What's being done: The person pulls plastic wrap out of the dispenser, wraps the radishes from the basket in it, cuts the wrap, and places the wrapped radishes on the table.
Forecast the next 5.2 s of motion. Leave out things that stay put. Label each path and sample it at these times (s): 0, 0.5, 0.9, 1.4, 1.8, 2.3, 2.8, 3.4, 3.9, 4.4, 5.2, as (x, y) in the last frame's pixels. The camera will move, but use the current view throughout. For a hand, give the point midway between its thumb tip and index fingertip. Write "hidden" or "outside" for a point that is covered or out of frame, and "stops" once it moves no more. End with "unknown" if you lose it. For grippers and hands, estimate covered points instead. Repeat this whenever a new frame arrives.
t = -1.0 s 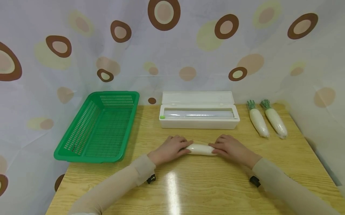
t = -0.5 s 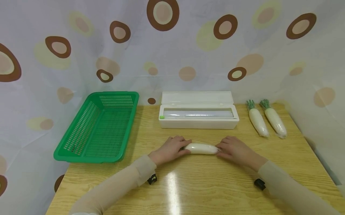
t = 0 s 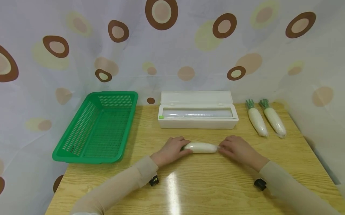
left hand: (195, 146) (195, 145) (196, 146) (197, 146) (197, 145) (197, 144) (198, 144) (199, 143) (194, 142) (178, 143) (175, 142)

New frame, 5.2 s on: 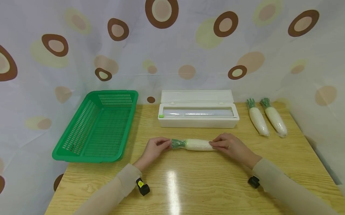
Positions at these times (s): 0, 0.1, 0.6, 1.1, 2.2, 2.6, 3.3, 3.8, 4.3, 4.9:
white radish in plastic wrap: (196, 145) (196, 145) (196, 144) (196, 145) (195, 146) (193, 154) (191, 157) (206, 137) (257, 103) (246, 112)
left hand: (175, 141) (175, 140) (177, 139) (178, 143) (171, 138) (170, 138) stops
right hand: (215, 145) (215, 145) (215, 145) (214, 145) (207, 142) (201, 153) (198, 159) (214, 141) (255, 110) (247, 118)

